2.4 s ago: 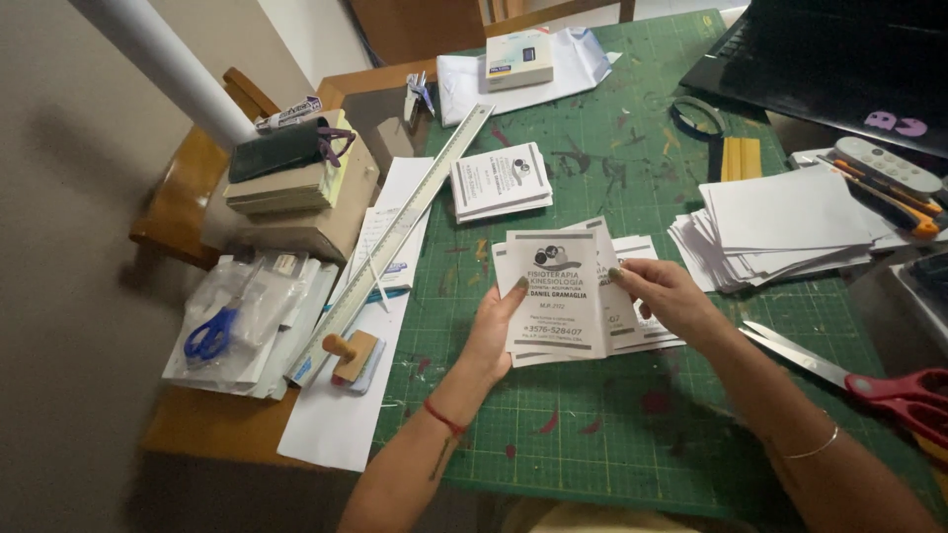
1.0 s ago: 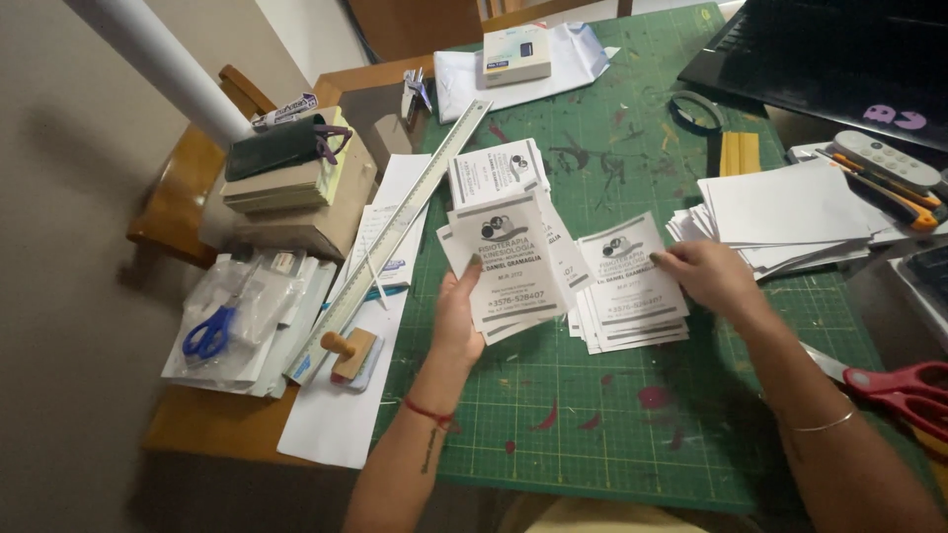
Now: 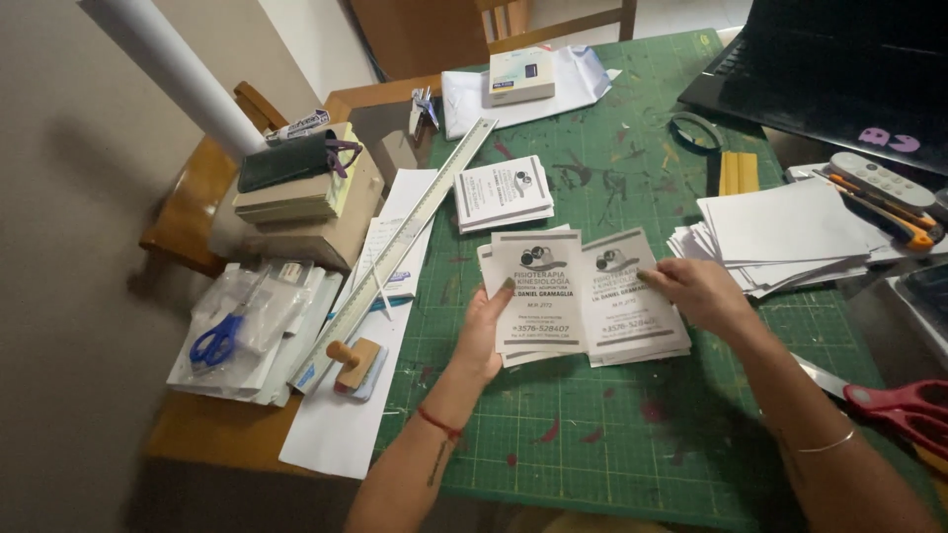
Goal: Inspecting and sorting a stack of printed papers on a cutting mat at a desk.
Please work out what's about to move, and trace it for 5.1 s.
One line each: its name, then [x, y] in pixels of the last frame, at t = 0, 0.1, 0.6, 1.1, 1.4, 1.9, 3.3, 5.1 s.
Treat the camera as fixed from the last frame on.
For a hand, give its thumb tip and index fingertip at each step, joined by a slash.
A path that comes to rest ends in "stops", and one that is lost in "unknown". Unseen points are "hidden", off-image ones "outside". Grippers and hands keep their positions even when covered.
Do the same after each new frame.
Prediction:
stack of printed flyers: [536, 296] [536, 295] [539, 295] [543, 297] [546, 298] [553, 298] [597, 277] [617, 258]
left hand: [512, 281]/[518, 280] [512, 280]/[518, 280] [516, 282]/[526, 279] [518, 283]/[524, 284] [522, 284]/[529, 285] [537, 290]/[536, 262] [534, 290]/[526, 267] [634, 484]/[649, 483]

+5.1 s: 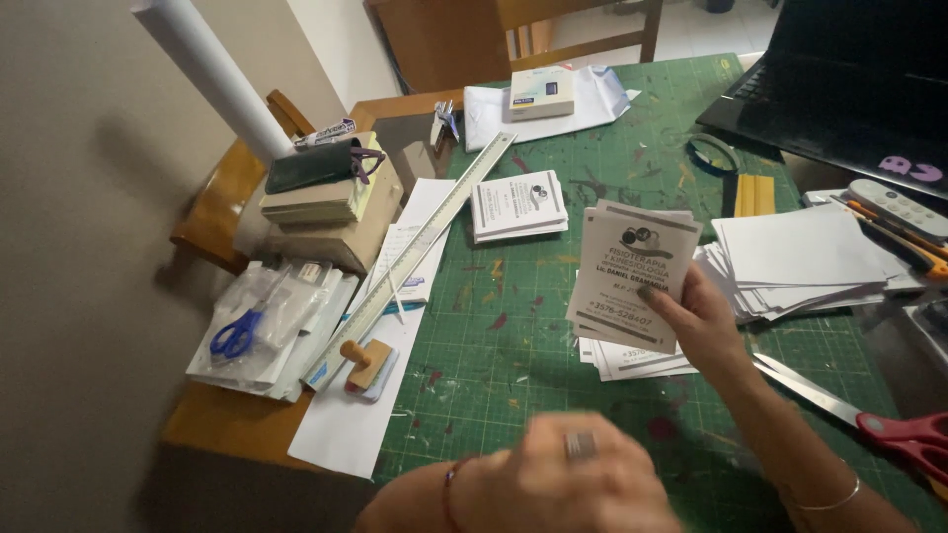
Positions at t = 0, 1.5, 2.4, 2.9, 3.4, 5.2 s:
stack of printed flyers: [633, 277] [581, 298] [548, 280] [580, 298] [570, 289] [558, 287]
printed flyer: hidden hidden [643, 320] [621, 301] [633, 288] hidden
left hand: [643, 503]/[658, 504] [572, 300]/[571, 292] [538, 285]/[538, 276] [567, 298]/[567, 288] [559, 291]/[556, 284] [550, 294]/[547, 274]
right hand: [647, 295]/[646, 268] [636, 288]/[623, 302] [662, 312]/[681, 313] [635, 301]/[617, 308] [651, 293]/[644, 301] unknown

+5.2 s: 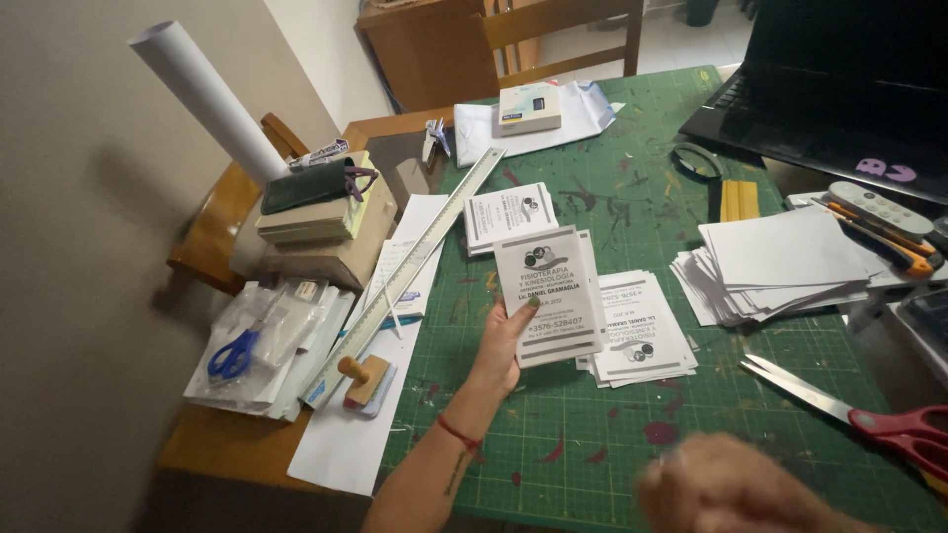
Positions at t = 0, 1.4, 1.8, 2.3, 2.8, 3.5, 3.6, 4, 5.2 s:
stack of printed flyers: [547, 296] [546, 294] [571, 308] [568, 306] [560, 300] [518, 277] [519, 276] [527, 278] [529, 281]
printed flyer: [638, 329] [631, 324] [616, 311] [622, 304] [630, 293] [658, 255] [669, 240] [671, 244] hidden
printed flyer: hidden hidden hidden hidden hidden [637, 332] [637, 332] [637, 332] [653, 287]
left hand: [539, 303]/[535, 284] [537, 299]/[537, 292] [560, 309]/[561, 302] [556, 306]/[558, 300] [548, 306]/[550, 296] [508, 286]/[508, 272] [508, 286]/[507, 271] [513, 292]/[517, 279] [515, 288]/[513, 284]

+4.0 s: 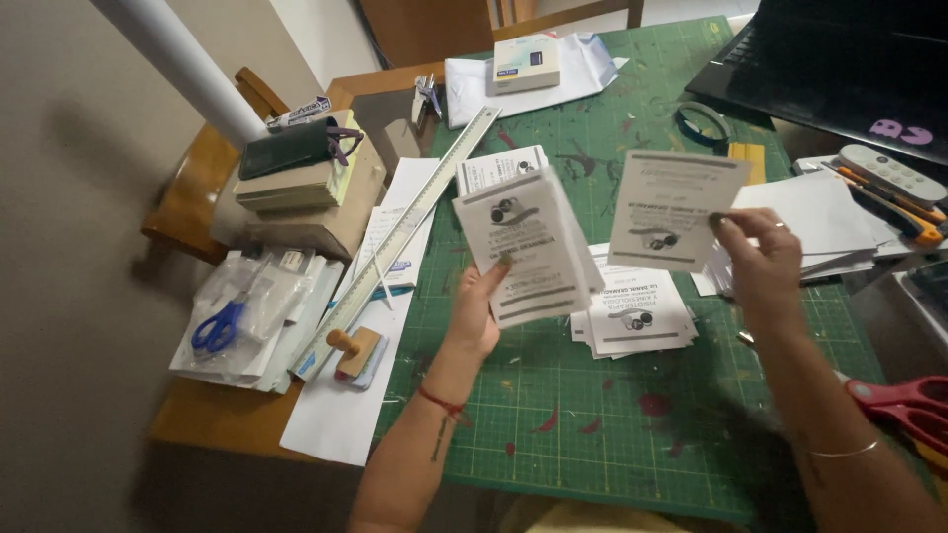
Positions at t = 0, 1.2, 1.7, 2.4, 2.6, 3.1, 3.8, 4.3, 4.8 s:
stack of printed flyers: [523, 247] [525, 251] [539, 264] [540, 260] [539, 258] [537, 257] [542, 263] [534, 254] [536, 256]
printed flyer: [637, 305] [653, 256] [645, 258] [613, 258] [611, 255] [607, 254] hidden hidden hidden
printed flyer: hidden hidden hidden [641, 304] [640, 301] [648, 274] [623, 268] [608, 254] [608, 255]
left hand: [508, 262]/[512, 248] [510, 257]/[508, 253] [528, 265]/[528, 254] [526, 266]/[527, 256] [524, 263]/[525, 255] [521, 262]/[522, 251] [528, 265]/[533, 257] [518, 262]/[517, 252] [519, 261]/[518, 248]
right hand: [719, 223]/[707, 220] [670, 252]/[683, 267] [661, 261]/[650, 256] [644, 268]/[654, 268] [635, 302]/[678, 297] [667, 267]/[677, 270] [640, 262]/[623, 267] [645, 296]/[672, 291] [646, 292]/[682, 276]

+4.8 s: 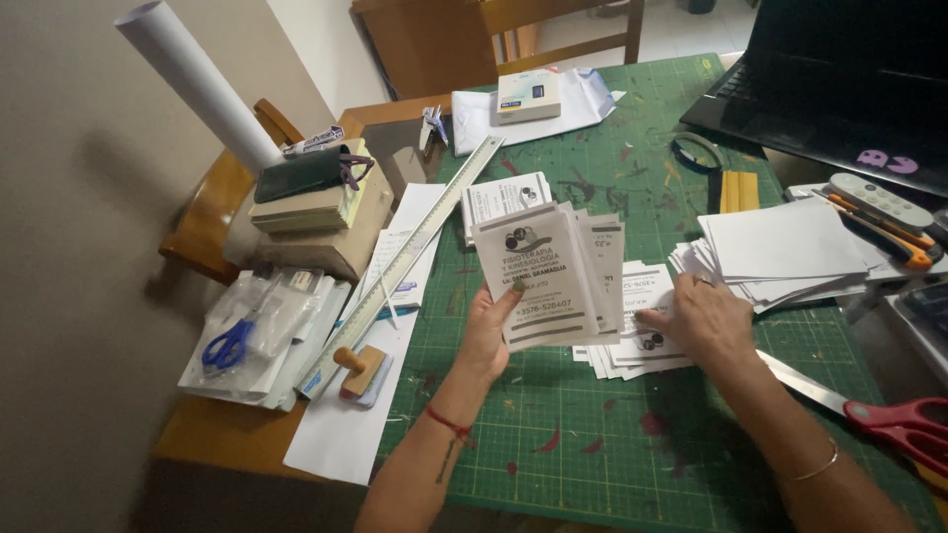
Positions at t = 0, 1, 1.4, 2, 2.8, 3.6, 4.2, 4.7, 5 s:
stack of printed flyers: [539, 277] [537, 276] [536, 278] [545, 282] [550, 294] [553, 292] [524, 272] [488, 258] [487, 258]
printed flyer: [647, 318] [643, 319] [667, 252] [621, 295] [647, 290] [654, 288] [654, 264] [632, 295] [626, 305]
left hand: [523, 282]/[522, 269] [521, 280]/[521, 269] [521, 282]/[523, 270] [525, 288]/[529, 274] [538, 296]/[540, 271] [540, 296]/[541, 266] [514, 282]/[516, 262] [478, 264]/[476, 255] [475, 263]/[473, 255]
right hand: [647, 313]/[681, 298] [631, 325]/[654, 269] [678, 260]/[685, 230] [645, 286]/[611, 278] [637, 292]/[623, 282] [649, 290]/[635, 272] [682, 269]/[674, 243] [607, 323]/[600, 325] [604, 339]/[570, 336]

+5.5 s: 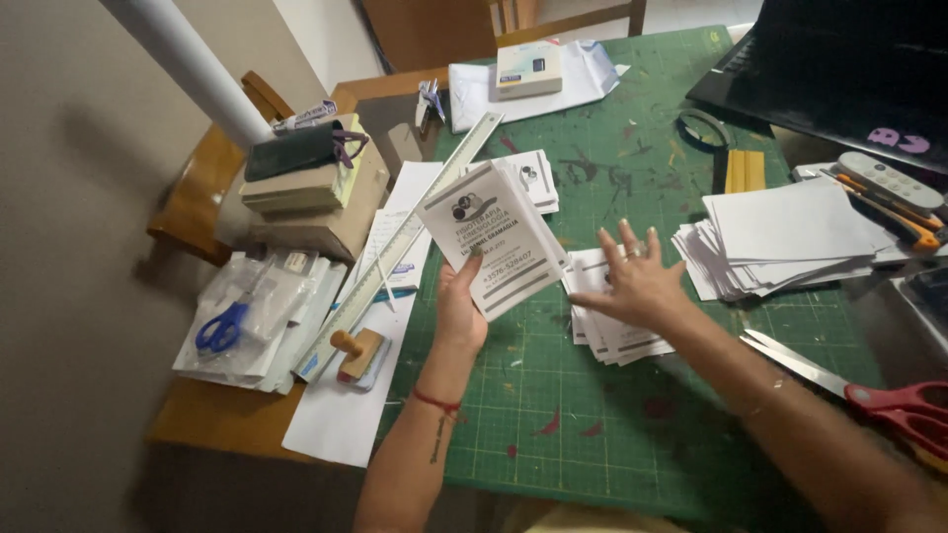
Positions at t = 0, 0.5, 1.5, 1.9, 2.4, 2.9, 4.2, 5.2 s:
stack of printed flyers: [492, 238] [499, 241] [550, 265] [546, 262] [559, 273] [553, 268] [568, 278] [561, 271]
left hand: [480, 242]/[476, 235] [487, 247]/[483, 246] [533, 272]/[537, 258] [527, 268]/[531, 251] [542, 279]/[547, 262] [535, 272]/[539, 254] [547, 284]/[550, 268] [537, 280]/[537, 255]
right hand: [566, 300]/[600, 237] [573, 282]/[594, 226] [634, 256]/[618, 262] [642, 257]/[643, 216] [631, 260]/[620, 261] [648, 250]/[629, 253] [638, 256]/[631, 268] [655, 254]/[644, 234]

